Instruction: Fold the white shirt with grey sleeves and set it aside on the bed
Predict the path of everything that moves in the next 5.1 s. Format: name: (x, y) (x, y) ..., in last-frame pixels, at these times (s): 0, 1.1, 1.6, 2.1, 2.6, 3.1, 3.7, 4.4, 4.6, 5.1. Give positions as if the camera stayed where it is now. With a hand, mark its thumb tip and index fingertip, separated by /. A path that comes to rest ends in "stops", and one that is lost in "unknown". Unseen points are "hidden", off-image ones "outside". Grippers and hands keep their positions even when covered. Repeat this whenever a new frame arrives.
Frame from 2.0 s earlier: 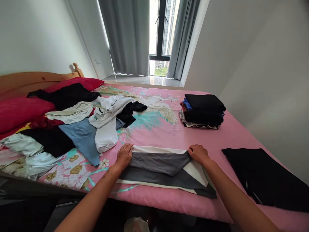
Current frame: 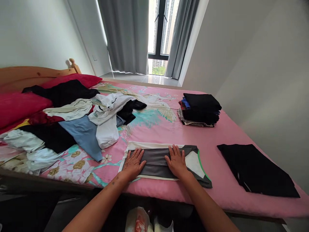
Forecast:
white shirt with grey sleeves: (162, 163) (165, 166) (165, 165) (167, 162) (183, 161) (187, 158) (186, 160) (188, 158) (185, 160) (186, 162)
left hand: (145, 161)/(145, 151) (116, 170)/(122, 159) (121, 165)/(124, 155) (135, 151)/(141, 145) (200, 164)/(193, 154) (198, 164)/(193, 152) (200, 167)/(194, 154) (193, 168)/(191, 156) (185, 171)/(183, 157) (183, 178)/(178, 158)
right hand: (167, 156)/(170, 147) (131, 162)/(130, 154) (131, 161)/(131, 154) (139, 157)/(138, 148) (200, 162)/(193, 151) (211, 163)/(195, 152) (218, 164)/(196, 153) (208, 161)/(202, 152) (186, 160)/(184, 151) (172, 159)/(167, 151)

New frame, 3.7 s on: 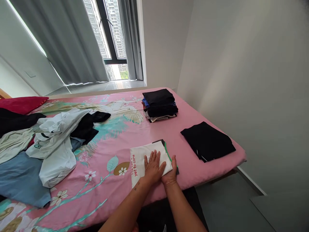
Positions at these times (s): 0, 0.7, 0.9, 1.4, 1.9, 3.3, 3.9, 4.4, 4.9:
white shirt with grey sleeves: (151, 162) (150, 160) (150, 162) (150, 164) (148, 166) (124, 162) (122, 180) (123, 178) (128, 179)
left hand: (164, 163)/(159, 153) (157, 168)/(155, 156) (152, 174)/(148, 160) (150, 182)/(143, 164) (139, 185)/(128, 171) (110, 185)/(114, 180) (113, 200)/(117, 184) (117, 187)/(117, 173) (104, 164)/(107, 168)
right hand: (175, 155)/(158, 151) (162, 157)/(159, 150) (150, 162)/(148, 154) (135, 168)/(130, 161) (132, 163)/(128, 157) (146, 169)/(143, 169) (133, 190)/(129, 181) (129, 181)/(129, 168) (134, 165)/(134, 156)

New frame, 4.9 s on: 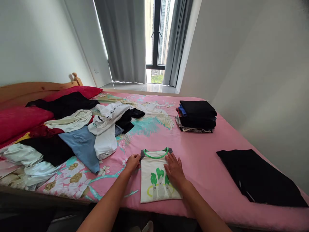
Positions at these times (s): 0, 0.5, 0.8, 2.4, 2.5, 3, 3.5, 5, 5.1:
white shirt with grey sleeves: (159, 175) (159, 174) (158, 168) (205, 202) (242, 220) (244, 166) (209, 143) (206, 168) (206, 168)
folded black garment: (259, 177) (259, 177) (259, 177) (259, 177) (259, 177) (259, 177) (259, 177) (258, 170) (258, 170)
left hand: (141, 153)/(142, 157) (143, 153)/(141, 156) (153, 173)/(153, 162) unknown
right hand: (167, 164)/(166, 156) (166, 164)/(168, 154) (162, 174)/(163, 162) (239, 210)/(220, 196) (289, 228)/(259, 208) (283, 166)/(269, 158) (231, 153)/(225, 147) (273, 192)/(272, 190) (273, 190)/(271, 188)

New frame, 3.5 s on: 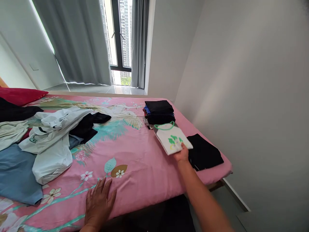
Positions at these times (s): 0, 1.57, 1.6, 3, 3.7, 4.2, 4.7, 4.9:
white shirt with grey sleeves: (173, 138) (174, 160) (174, 160) (174, 160) (174, 160) (174, 164) (177, 163) (176, 161)
folded black garment: (205, 152) (202, 150) (201, 150) (165, 91) (159, 105) stops
right hand: (182, 142)/(178, 138) (209, 163)/(209, 162) (209, 162)/(208, 161) (170, 93)/(167, 91) (157, 110)/(156, 109) (175, 152)/(179, 148) (179, 149)/(180, 149) (180, 148)/(180, 148)

